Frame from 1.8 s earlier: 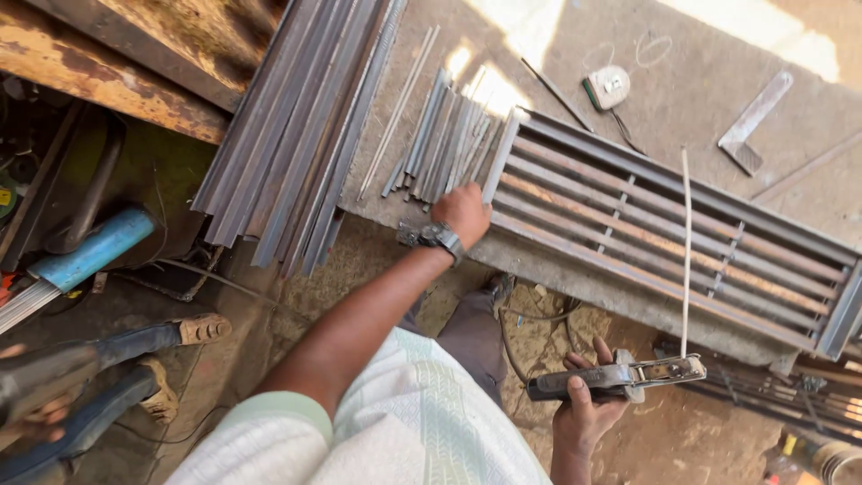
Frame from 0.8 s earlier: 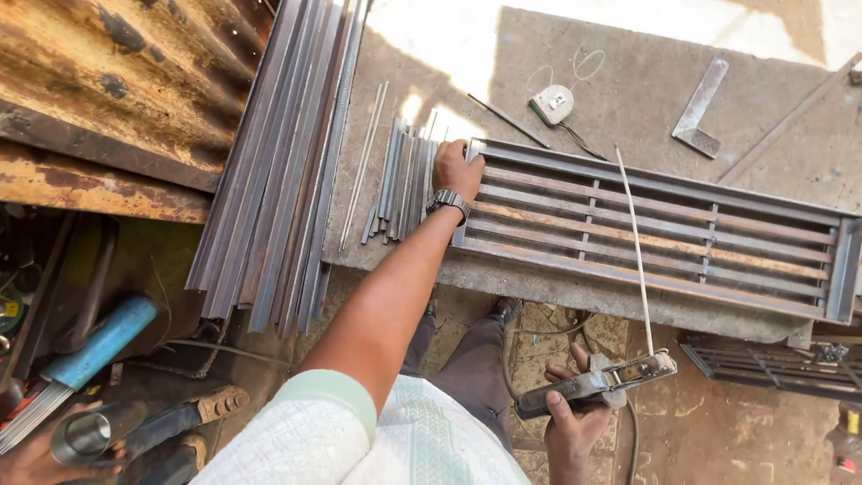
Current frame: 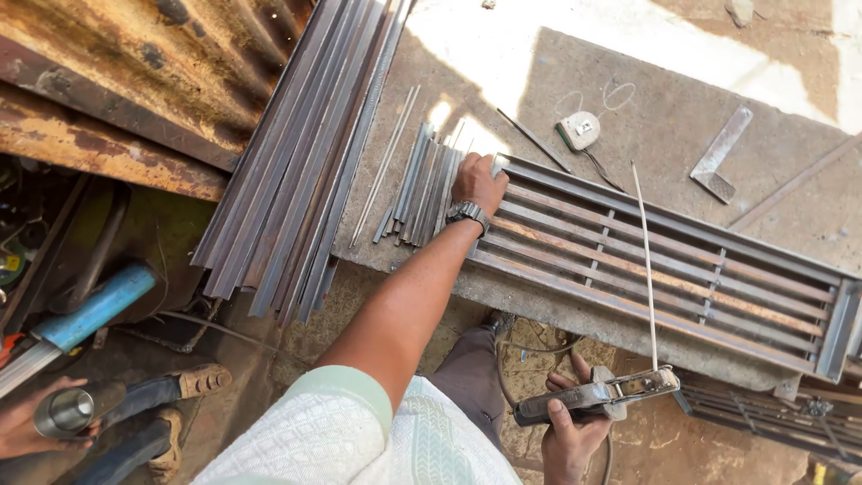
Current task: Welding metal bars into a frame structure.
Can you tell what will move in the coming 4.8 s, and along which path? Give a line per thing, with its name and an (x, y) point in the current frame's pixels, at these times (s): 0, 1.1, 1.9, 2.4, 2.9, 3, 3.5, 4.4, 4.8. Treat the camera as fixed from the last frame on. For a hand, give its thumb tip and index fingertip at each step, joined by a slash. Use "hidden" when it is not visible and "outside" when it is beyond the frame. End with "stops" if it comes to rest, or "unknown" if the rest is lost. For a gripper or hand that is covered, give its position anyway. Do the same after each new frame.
welding electrode holder with rod: (599, 396) (702, 300) (694, 292) (690, 268) stops
short angle iron end piece: (485, 205) (499, 222) (505, 257) (491, 222) (500, 222) stops
left hand: (502, 175)/(492, 161) (481, 265)/(475, 267) (490, 297)/(484, 300) (474, 265)/(471, 276) (486, 268)/(478, 271) (487, 269)/(479, 271) (482, 268)/(476, 269) (479, 270)/(470, 270) (486, 270)/(476, 272)
right hand: (555, 398)/(603, 370) (672, 359)/(697, 319) (653, 296)/(663, 249) (673, 323)/(683, 281) (679, 327)/(682, 285) (681, 328)/(682, 285) (681, 328)/(681, 279) stops

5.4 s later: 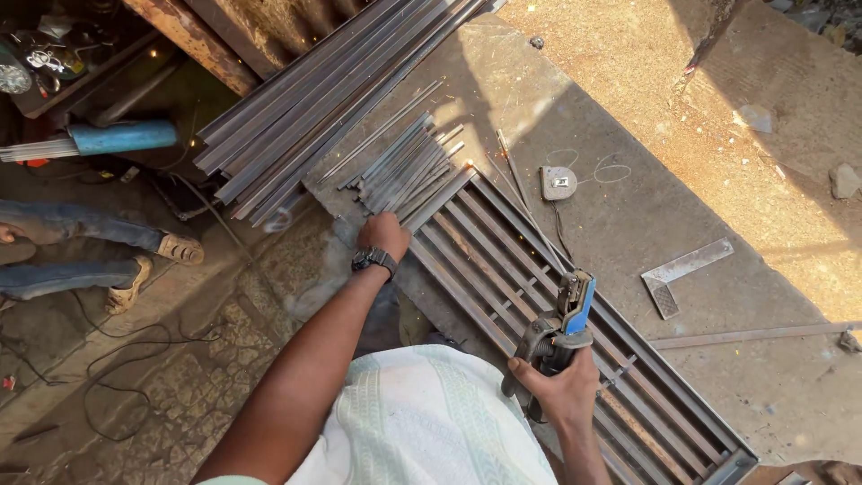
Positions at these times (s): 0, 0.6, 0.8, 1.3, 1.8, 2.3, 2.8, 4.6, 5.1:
welding electrode holder with rod: (566, 326) (551, 362) (537, 360) (533, 363) (528, 363) (523, 365) (526, 365) (574, 434) outside
short angle iron end piece: (438, 199) (435, 197) (435, 195) (435, 201) (434, 202) (436, 200) (439, 199) (465, 178) (465, 178)
left hand: (402, 231)/(396, 233) (420, 204)/(415, 200) (421, 208)/(419, 199) (419, 212)/(414, 191) (419, 213)/(412, 190) (417, 208)/(413, 190) (415, 192)/(414, 186) (431, 203)/(421, 177) (495, 306)/(509, 278)
right hand: (516, 362)/(555, 338) (523, 417)/(545, 365) (509, 419)/(533, 363) (509, 419)/(531, 364) (504, 421)/(527, 366) (500, 416)/(523, 368) (503, 420)/(524, 367) (525, 473)/(558, 432) unknown

